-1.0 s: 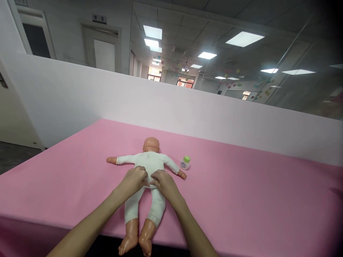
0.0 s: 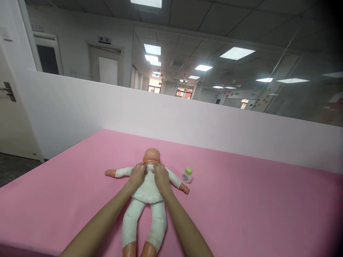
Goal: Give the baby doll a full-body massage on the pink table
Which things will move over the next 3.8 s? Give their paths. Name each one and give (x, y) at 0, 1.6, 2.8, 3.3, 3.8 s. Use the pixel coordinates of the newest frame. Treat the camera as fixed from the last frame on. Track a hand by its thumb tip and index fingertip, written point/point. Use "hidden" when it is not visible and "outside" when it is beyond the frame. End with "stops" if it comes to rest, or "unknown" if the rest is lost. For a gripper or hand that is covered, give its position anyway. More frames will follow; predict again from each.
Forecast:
left hand: (144, 170)/(147, 170) (147, 180)/(149, 185) (144, 185)/(144, 192) unknown
right hand: (155, 169)/(153, 171) (154, 182)/(152, 188) (153, 188)/(154, 195) (152, 195)/(149, 203) (155, 169)/(152, 171)

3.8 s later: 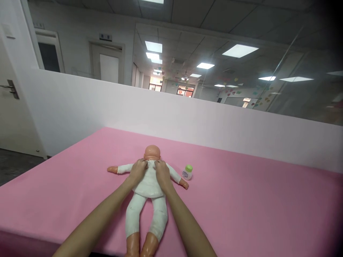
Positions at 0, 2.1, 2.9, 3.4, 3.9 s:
left hand: (145, 165)/(147, 168) (147, 174)/(147, 181) unknown
right hand: (157, 166)/(153, 168) (156, 177)/(155, 184) unknown

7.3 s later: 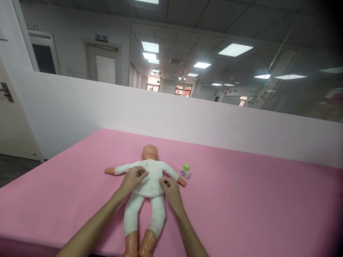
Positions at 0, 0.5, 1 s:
left hand: (148, 174)/(147, 175) (156, 156)/(141, 148) (157, 157)/(145, 151)

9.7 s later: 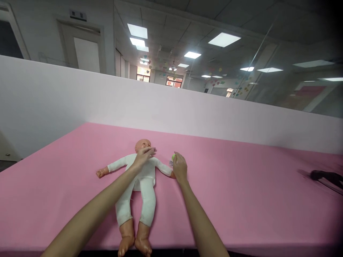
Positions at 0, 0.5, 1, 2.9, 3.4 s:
left hand: (153, 150)/(156, 150) (166, 154)/(170, 158) (163, 150)/(173, 152) (143, 139)/(142, 144) (143, 142)/(141, 143)
right hand: (175, 157)/(172, 153) (175, 162)/(172, 155) (165, 157)/(167, 149) (151, 141)/(147, 144) (147, 142)/(147, 143)

